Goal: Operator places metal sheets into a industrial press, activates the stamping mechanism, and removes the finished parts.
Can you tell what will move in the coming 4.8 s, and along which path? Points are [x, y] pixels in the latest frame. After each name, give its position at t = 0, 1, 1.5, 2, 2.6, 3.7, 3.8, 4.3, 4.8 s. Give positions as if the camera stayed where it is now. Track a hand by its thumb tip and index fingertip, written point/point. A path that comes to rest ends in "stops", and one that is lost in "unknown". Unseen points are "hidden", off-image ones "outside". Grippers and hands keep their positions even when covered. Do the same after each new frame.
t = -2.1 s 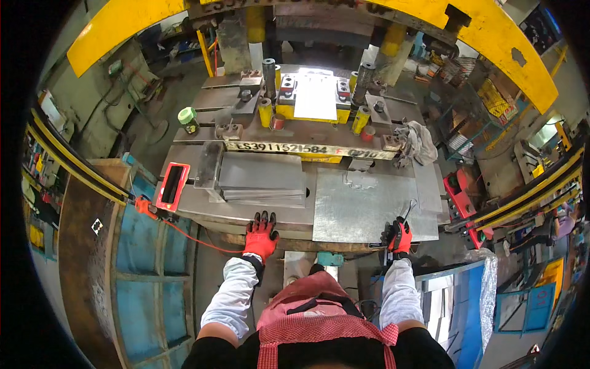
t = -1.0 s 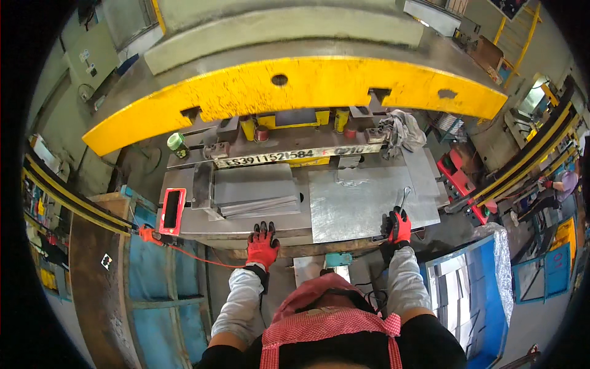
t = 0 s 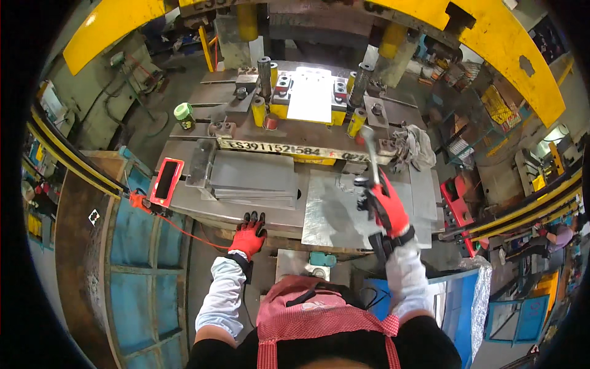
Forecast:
steel wrench: [372, 155] [373, 199] [366, 186] [331, 188] [330, 103] [394, 168] [401, 199] [408, 208] [408, 207]
rectangular metal sheet: [311, 95] [309, 98] [271, 184] [306, 192] [312, 107] stops
left hand: [267, 235]/[262, 221] [297, 117]/[302, 116] [237, 176]/[237, 173] [241, 146]/[257, 143] [295, 128]/[315, 126] [302, 128]/[316, 130] stops
right hand: [372, 193]/[374, 173] [376, 219]/[370, 211] [378, 215]/[377, 193] [356, 222]/[344, 198] [337, 125]/[328, 118] [383, 188]/[384, 181] [393, 209]/[394, 205] [401, 212]/[390, 219] [398, 213]/[395, 214]

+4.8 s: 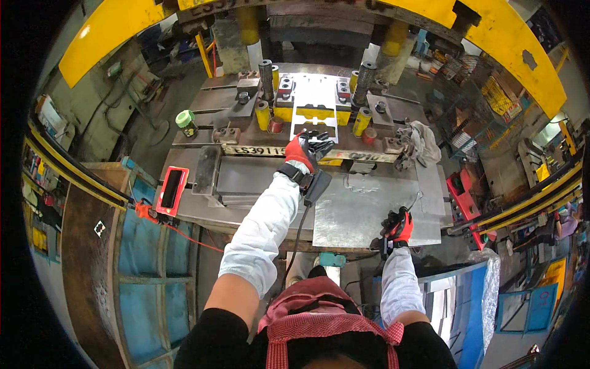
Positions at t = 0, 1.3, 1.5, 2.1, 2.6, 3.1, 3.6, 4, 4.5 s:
steel wrench: [413, 203] [413, 202] [414, 199] [349, 129] [368, 163] [381, 190] [313, 173] [319, 205] [350, 171]
rectangular metal sheet: [315, 109] [315, 107] [316, 113] [305, 134] [237, 223] [77, 276] hidden hidden hidden
rectangular metal sheet: [247, 176] [247, 176] [247, 176] [247, 176] [247, 176] [247, 176] [247, 176] [262, 186] [330, 115]
left hand: [303, 129]/[319, 131] [304, 129]/[319, 130] [303, 138]/[319, 138] [295, 186]/[296, 177] [234, 276]/[231, 268] [99, 265]/[101, 256] [285, 221]/[293, 215] [271, 208]/[275, 199] [306, 130]/[310, 127]
right hand: [404, 210]/[400, 211] [404, 210]/[400, 208] [403, 209]/[400, 205] [359, 161]/[352, 155] [396, 210]/[388, 202] [385, 214]/[382, 204] [326, 186]/[324, 188] [339, 228]/[332, 219] [356, 207]/[347, 195]

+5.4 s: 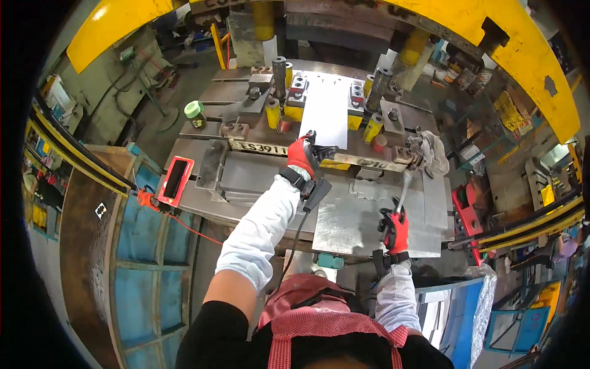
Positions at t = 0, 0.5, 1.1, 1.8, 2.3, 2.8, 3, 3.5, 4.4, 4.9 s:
steel wrench: [404, 191] [421, 224] [420, 222] [421, 223] [423, 224] [369, 131] [350, 97] [391, 204] [414, 227] [417, 226]
rectangular metal sheet: [325, 113] [326, 113] [325, 113] [329, 113] [332, 113] [325, 112] [332, 111] [329, 110] [330, 97] [330, 97]
left hand: [310, 132]/[319, 132] [311, 130]/[322, 130] [309, 131]/[321, 129] [316, 136]/[325, 133] [314, 130]/[325, 129] [310, 134]/[317, 136] [319, 130]/[327, 138] [314, 129]/[323, 132] [277, 228]/[274, 208] [273, 231]/[273, 215]
right hand: [391, 214]/[397, 202] [405, 229]/[405, 230] [403, 226]/[402, 234] [408, 228]/[405, 232] [408, 227]/[403, 234] [369, 161]/[367, 152] [359, 108]/[355, 112] [394, 225]/[389, 218] [405, 234]/[402, 232] [406, 234]/[402, 233]

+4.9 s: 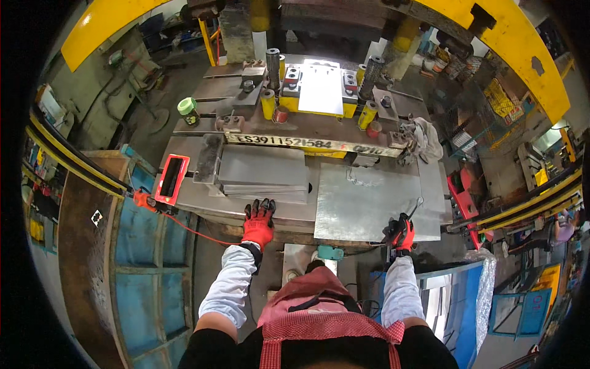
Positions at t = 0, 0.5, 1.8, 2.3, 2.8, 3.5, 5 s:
steel wrench: [414, 209] [413, 208] [418, 204] [344, 87] [388, 188] [323, 219] [415, 203]
rectangular metal sheet: [321, 88] [321, 88] [321, 88] [321, 88] [312, 92] [302, 209] [317, 101]
small stamped metal part: hidden hidden hidden [328, 73] [368, 172] [364, 176] [364, 176]
left hand: [271, 224]/[271, 208] [269, 224]/[271, 203] [269, 224]/[269, 207] [333, 151]/[333, 151] [316, 123]/[313, 118] [278, 175]/[284, 171] [309, 130]/[318, 127]
right hand: [404, 217]/[400, 217] [404, 216]/[401, 220] [402, 211]/[405, 205] [354, 97]/[347, 95] [392, 206]/[385, 200] [351, 245]/[336, 213] [406, 210]/[398, 214]

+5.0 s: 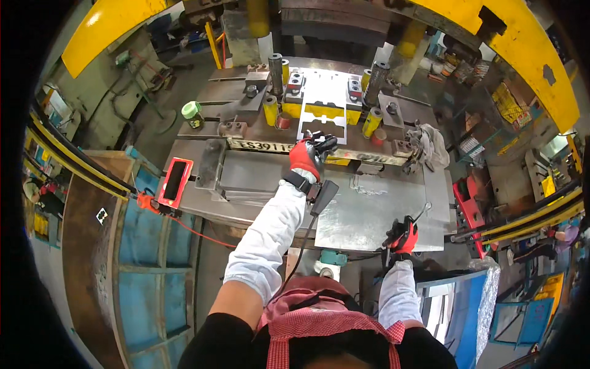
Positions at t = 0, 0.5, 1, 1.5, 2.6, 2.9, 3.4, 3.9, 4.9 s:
steel wrench: [420, 213] [417, 210] [423, 215] [419, 212] [369, 132] [353, 90] [388, 200] [374, 196] [342, 186]
rectangular metal sheet: [324, 106] [315, 105] [329, 106] hidden [319, 109] [330, 111] [284, 172] [183, 254] hidden
left hand: [314, 137]/[324, 134] [310, 133]/[320, 131] [308, 130]/[324, 131] [316, 139]/[324, 135] [313, 144]/[322, 138] [307, 145]/[320, 141] [257, 215]/[268, 207] [203, 304]/[208, 298] [189, 239]/[195, 234]
right hand: [411, 220]/[403, 224] [409, 218]/[404, 220] [411, 221]/[406, 224] [409, 219]/[404, 220] [369, 161]/[371, 143] [350, 114]/[345, 110] [393, 218]/[387, 211] [400, 216]/[397, 209] [349, 212]/[346, 199]

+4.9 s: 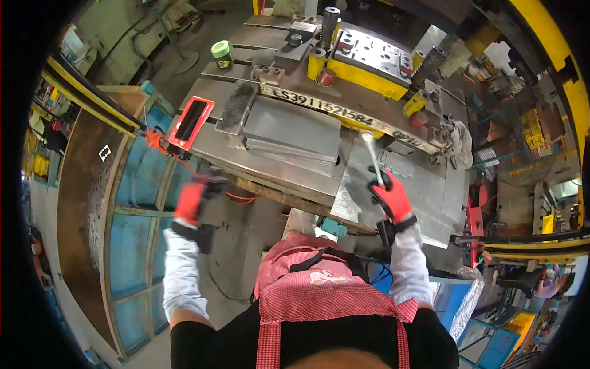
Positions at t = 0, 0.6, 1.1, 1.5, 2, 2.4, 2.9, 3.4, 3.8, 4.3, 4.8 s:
steel wrench: [374, 159] [350, 163] [359, 189] [357, 196] [392, 159] [407, 123] [403, 115] [424, 141] [438, 214] stops
rectangular metal sheet: [293, 127] [303, 121] [296, 174] [333, 142] [387, 102] [397, 79] [399, 71] [383, 76] stops
left hand: [198, 184]/[206, 178] [301, 142]/[323, 148] [288, 191]/[288, 177] [293, 159]/[298, 154] [347, 105]/[355, 102] [358, 78]/[363, 83] [350, 81]/[363, 85] [355, 89]/[367, 95] stops
right hand: [376, 187]/[375, 173] [357, 194]/[352, 182] [372, 224]/[365, 202] [372, 231]/[370, 202] [395, 196]/[395, 166] [408, 149]/[404, 132] [405, 138]/[398, 123] [413, 166]/[415, 153] [425, 214]/[423, 216] stops

